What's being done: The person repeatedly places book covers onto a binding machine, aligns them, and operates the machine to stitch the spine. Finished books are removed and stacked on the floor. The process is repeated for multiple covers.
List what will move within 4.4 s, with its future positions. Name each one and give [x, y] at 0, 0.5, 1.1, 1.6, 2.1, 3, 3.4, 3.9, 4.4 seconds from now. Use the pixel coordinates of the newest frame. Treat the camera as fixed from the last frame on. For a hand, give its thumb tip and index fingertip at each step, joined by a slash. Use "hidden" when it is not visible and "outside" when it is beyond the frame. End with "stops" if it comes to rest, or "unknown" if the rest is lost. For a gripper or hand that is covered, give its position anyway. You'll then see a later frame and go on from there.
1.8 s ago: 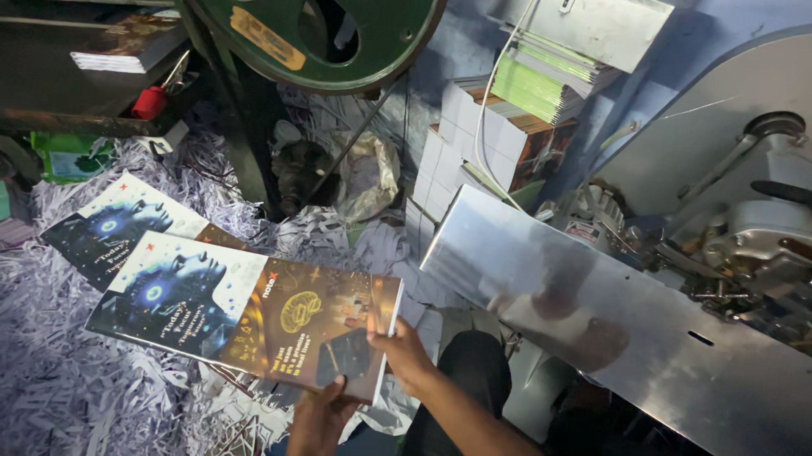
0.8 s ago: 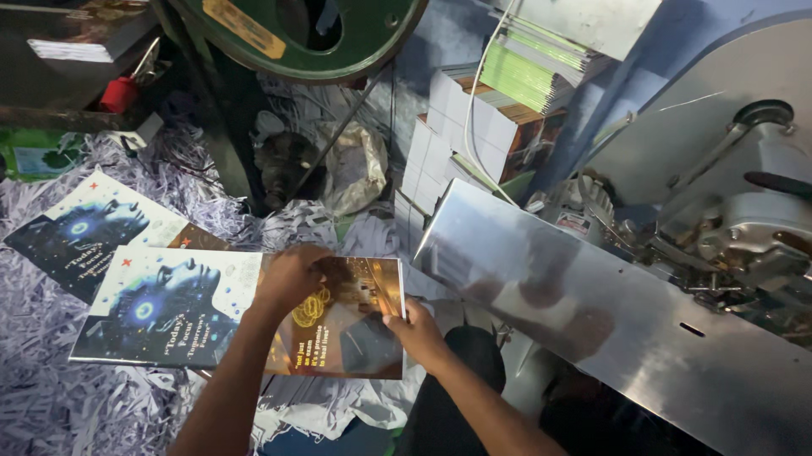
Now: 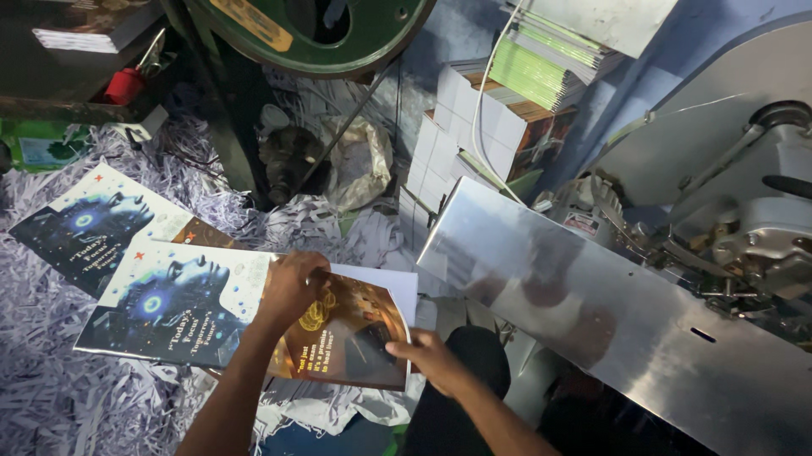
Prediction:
long booklet with blue and brown printed cover: [251, 317] [258, 309] [295, 283] [300, 271] [295, 269] [272, 294] [283, 228] [377, 161] [396, 163]
left hand: [324, 275]/[324, 270] [318, 259]/[329, 248] [205, 207]/[150, 177] [82, 262]/[111, 285] [58, 264]/[48, 246] [48, 225]/[32, 208] [40, 120]/[23, 98] [203, 17]/outside [255, 18]/outside
right hand: [391, 348]/[391, 334] [396, 343]/[389, 347] [465, 332]/[455, 338] [474, 329]/[471, 332] [480, 302]/[473, 310] [494, 327]/[478, 319] [515, 305]/[491, 284] [572, 247]/[551, 224] [570, 262]/[561, 236]

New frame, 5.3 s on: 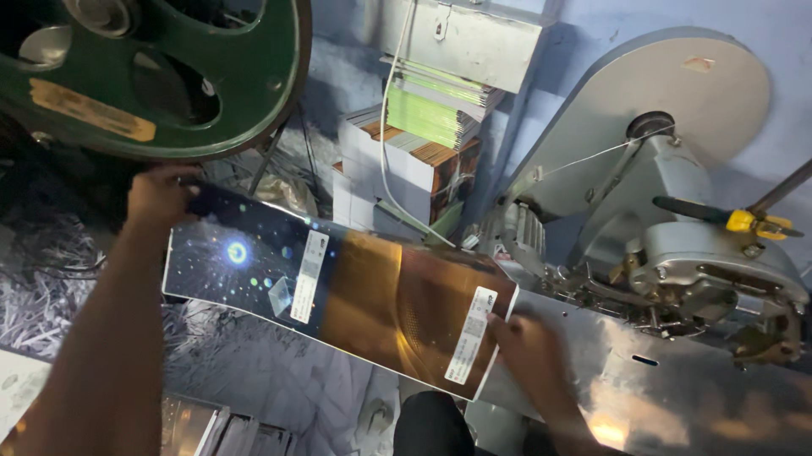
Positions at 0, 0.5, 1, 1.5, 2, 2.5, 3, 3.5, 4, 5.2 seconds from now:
long booklet with blue and brown printed cover: [330, 286] [377, 307] [430, 327] [462, 338] [479, 342] [486, 346] [505, 353] [547, 364] [566, 373] [655, 404]
left hand: [198, 192]/[200, 174] [250, 219]/[252, 200] [302, 237]/[305, 216] [329, 244]/[330, 229] [343, 246]/[347, 229] [351, 244]/[353, 227] [366, 253]/[364, 237] [401, 263]/[398, 247] [418, 269]/[414, 254] [484, 296]/[480, 283]
right hand: [493, 319]/[499, 341] [546, 334]/[558, 354] [609, 355]/[616, 369] [648, 368]/[665, 383] [655, 379]/[685, 334] [665, 383]/[695, 331] [691, 391]/[718, 347] [733, 402]/[766, 349] [718, 382]/[759, 355] [656, 364]/[686, 332]

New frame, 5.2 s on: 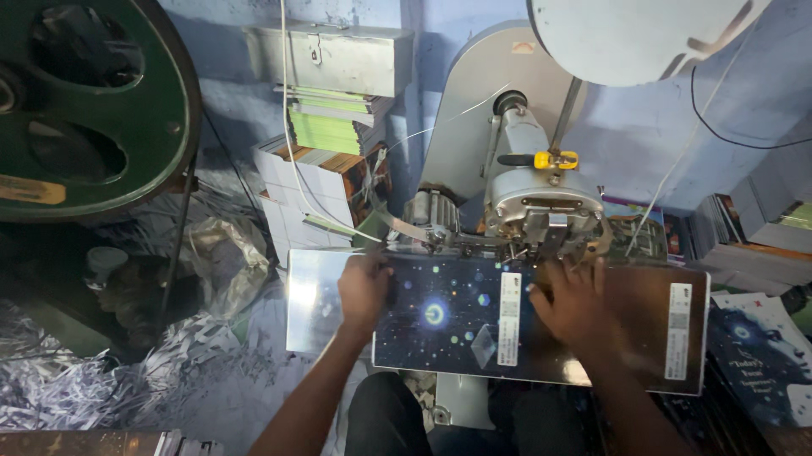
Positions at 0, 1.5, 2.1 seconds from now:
long booklet with blue and brown printed cover: [533, 322] [576, 325] [580, 327]
left hand: [387, 269]/[381, 259] [420, 291]/[431, 273] [424, 290]/[433, 273]
right hand: [532, 291]/[550, 260] [536, 288]/[563, 249] [620, 233]/[619, 224]

